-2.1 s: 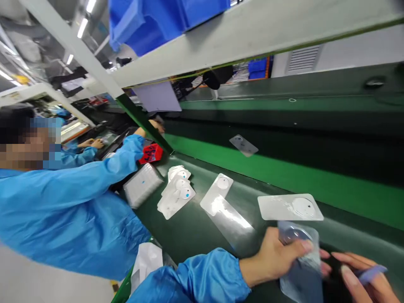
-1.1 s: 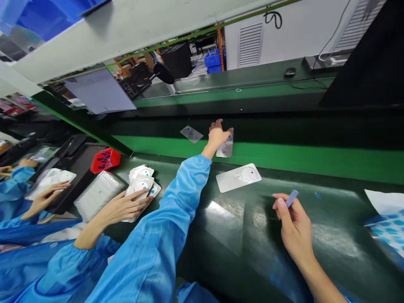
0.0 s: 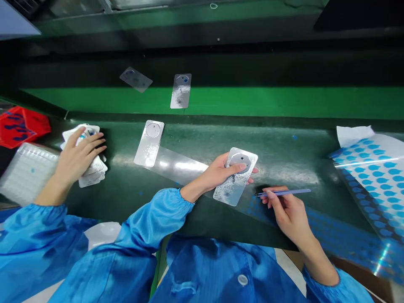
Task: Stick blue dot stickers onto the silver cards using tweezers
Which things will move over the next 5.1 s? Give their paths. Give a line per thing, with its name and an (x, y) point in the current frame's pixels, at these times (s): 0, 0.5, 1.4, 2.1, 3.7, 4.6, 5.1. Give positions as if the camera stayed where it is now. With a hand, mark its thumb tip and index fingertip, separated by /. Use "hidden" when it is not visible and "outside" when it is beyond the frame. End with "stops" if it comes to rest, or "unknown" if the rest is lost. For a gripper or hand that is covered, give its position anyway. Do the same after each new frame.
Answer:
purple tweezers: (284, 193) (296, 166) (283, 155) (277, 153) hidden outside outside
silver card: (235, 177) (237, 183) (233, 181) (238, 174) (265, 137) outside outside
clear film strip with blue dot stickers: (369, 240) (369, 240) (369, 240) (369, 240) (369, 240) (367, 234) (377, 209)
left hand: (253, 167)/(249, 161) (256, 186)/(256, 166) (256, 185)/(259, 166) (254, 174)/(252, 152) (226, 138)/(224, 131) (247, 184)/(258, 172) (330, 287)/(354, 213)
right hand: (265, 193)/(262, 197) (280, 168)/(271, 173) (264, 157)/(261, 165) (261, 160)/(259, 156) unknown

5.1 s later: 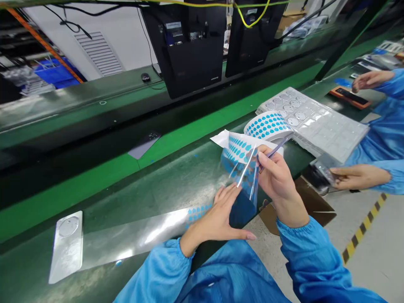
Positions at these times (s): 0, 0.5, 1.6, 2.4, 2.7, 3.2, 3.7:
purple tweezers: (273, 152) (275, 183) (291, 189) (299, 174) (287, 177) (260, 183) (223, 193)
clear film strip with blue dot stickers: (243, 177) (224, 198) (238, 194) (235, 200) (235, 200) (182, 203) (182, 203)
stack of silver cards: hidden hidden (279, 165) (281, 169) (284, 170) (276, 192) (146, 186)
left hand: (256, 246)/(244, 185) (216, 176)/(217, 182) (250, 222)/(254, 200) (206, 212)/(215, 203) (206, 210)/(213, 203) (263, 257)/(234, 186) (168, 196)/(143, 175)
right hand: (258, 154)/(254, 159) (259, 175)/(257, 172) (284, 186)/(280, 182) (291, 184)/(283, 163) (292, 185)/(291, 172) (273, 222)/(263, 196) (214, 206)/(210, 192)

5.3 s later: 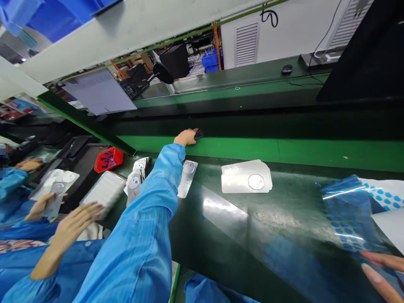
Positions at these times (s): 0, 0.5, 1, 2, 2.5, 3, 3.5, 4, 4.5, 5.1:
purple tweezers: hidden hidden outside (302, 245) (308, 210) (305, 208) (330, 215) (281, 203) (281, 198) (281, 197)
silver card: (195, 135) (192, 131) (193, 143) (193, 143) (193, 143) (193, 143) hidden hidden hidden hidden
silver card: hidden hidden hidden (255, 210) (256, 223) (257, 224) (261, 222) (257, 219) (252, 210) (244, 201)
left hand: (203, 137)/(200, 131) (194, 127)/(195, 124) (252, 190)/(251, 171) (266, 205)/(271, 190) (275, 227)/(282, 207) (275, 227)/(283, 208) (272, 213)/(276, 195) (265, 213)/(265, 190) (268, 206)/(256, 183) (264, 192)/(255, 188)

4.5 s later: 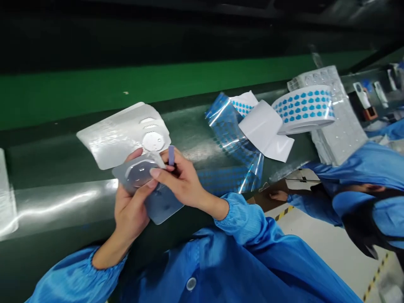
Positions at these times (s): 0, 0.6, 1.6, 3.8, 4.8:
purple tweezers: (171, 157) (172, 154) (216, 160) (205, 172) (189, 150)
silver card: (149, 187) (132, 183) hidden hidden hidden
silver card: hidden hidden hidden (125, 176) (156, 199)
left hand: (160, 175)/(139, 152) (147, 160)/(137, 160) (147, 152)/(134, 130) (151, 166)/(131, 131) (174, 189)/(177, 163)
right hand: (138, 167)/(161, 171) (142, 163)/(156, 161) (205, 161)/(194, 163) (192, 176)/(191, 185) (171, 160)/(177, 167)

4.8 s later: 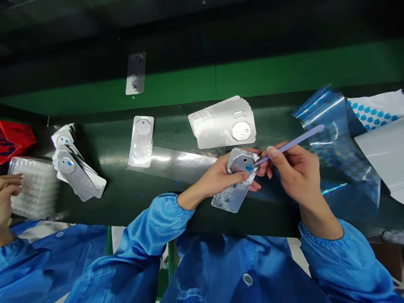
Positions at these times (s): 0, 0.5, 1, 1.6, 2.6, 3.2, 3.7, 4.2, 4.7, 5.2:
purple tweezers: (289, 146) (288, 145) (294, 148) (269, 151) (267, 150) (292, 142) (320, 170) (309, 174) (295, 165) (291, 159)
silver card: (235, 180) (234, 180) (238, 177) (233, 183) (237, 179) (193, 68) (178, 69) stops
silver card: hidden hidden hidden hidden hidden hidden hidden hidden (240, 158) (231, 170)
left hand: (258, 178)/(260, 155) (259, 179)/(261, 155) (255, 169)/(254, 143) (256, 170)/(252, 143) (254, 169)/(251, 146) (209, 53)/(198, 40) (235, 138)/(231, 119) (237, 143)/(234, 121) (255, 155)/(259, 147) (243, 151)/(251, 144)
right hand: (267, 150)/(263, 159) (265, 150)/(262, 159) (269, 153)/(265, 149) (244, 161)/(247, 164) (245, 160)/(248, 156) (281, 141)/(266, 148) (300, 167)/(289, 165) (291, 173)/(280, 170) (277, 165)/(270, 170) (273, 159)/(270, 165)

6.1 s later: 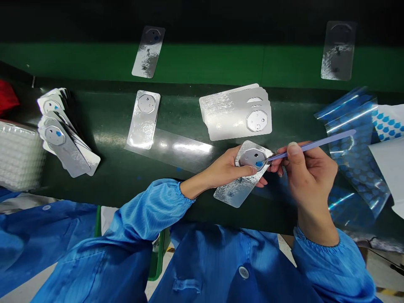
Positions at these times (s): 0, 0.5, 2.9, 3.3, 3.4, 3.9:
purple tweezers: (309, 146) (309, 146) (316, 145) (310, 170) (299, 169) (302, 167)
silver card: (243, 174) (244, 174) (191, 25) stops
silver card: (338, 51) (338, 51) (338, 51) (305, 1) outside (234, 146)
left hand: (267, 174)/(263, 159) (267, 173)/(264, 158) (236, 17)/outside unknown
right hand: (289, 144)/(278, 154) (288, 142)/(278, 153) (306, 141)/(284, 144) (291, 168)/(278, 167) (284, 169)/(272, 170) (288, 165)/(277, 172)

